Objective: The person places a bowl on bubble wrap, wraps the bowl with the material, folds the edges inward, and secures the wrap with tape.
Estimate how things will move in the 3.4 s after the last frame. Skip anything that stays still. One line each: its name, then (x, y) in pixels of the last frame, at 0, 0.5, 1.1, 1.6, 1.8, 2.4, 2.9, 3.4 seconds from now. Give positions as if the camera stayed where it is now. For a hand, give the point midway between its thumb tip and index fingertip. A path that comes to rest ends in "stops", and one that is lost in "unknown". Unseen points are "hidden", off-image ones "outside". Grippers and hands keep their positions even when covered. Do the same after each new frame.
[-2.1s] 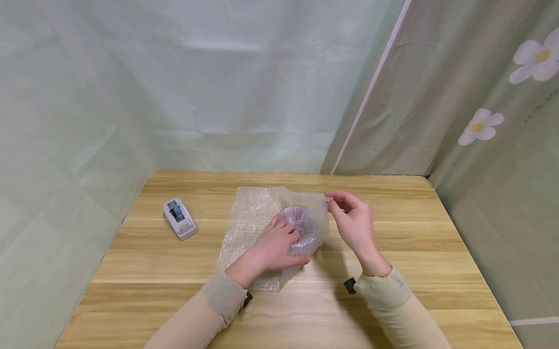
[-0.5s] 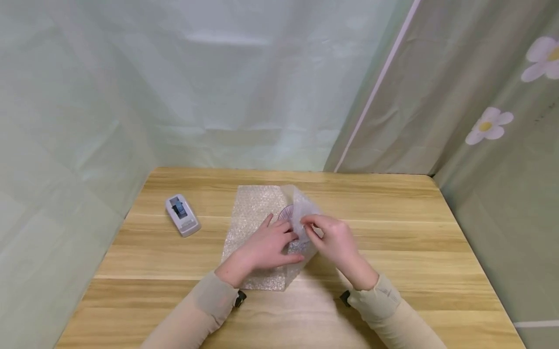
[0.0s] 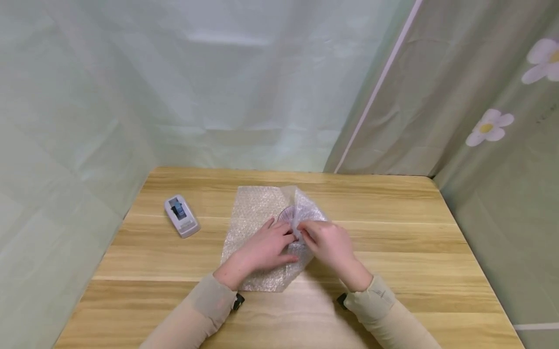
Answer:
left hand: (289, 250) (287, 249) (284, 245) (284, 244) (284, 245) (246, 205) (225, 192) (233, 191)
right hand: (290, 231) (288, 236) (283, 233) (286, 246) stops

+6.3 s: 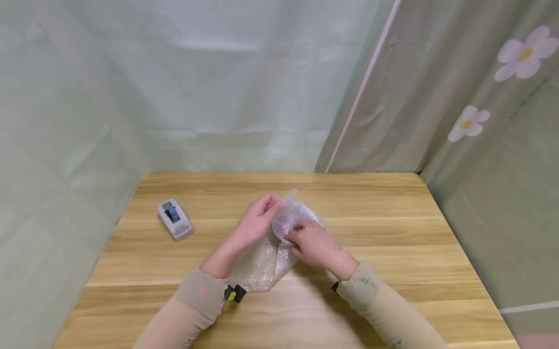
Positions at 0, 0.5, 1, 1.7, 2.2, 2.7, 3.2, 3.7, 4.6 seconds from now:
left hand: (273, 205) (280, 211) (284, 216) (286, 223) (285, 227) (289, 236) (289, 234) (287, 238) (283, 238)
right hand: (279, 245) (279, 243) (280, 243) (280, 242) (286, 241) (286, 233) (282, 233) (288, 236) (286, 240)

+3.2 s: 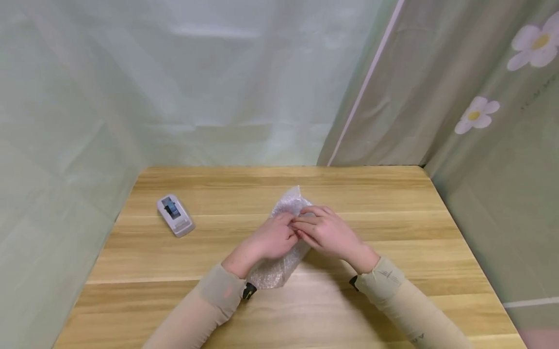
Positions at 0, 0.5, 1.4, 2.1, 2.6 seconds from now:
left hand: (292, 230) (289, 235) (286, 235) (282, 237) (281, 236)

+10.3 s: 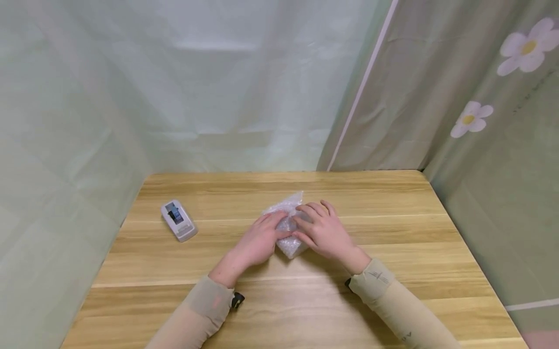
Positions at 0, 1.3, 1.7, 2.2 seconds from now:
right hand: (284, 227) (289, 237) (287, 242) (286, 242)

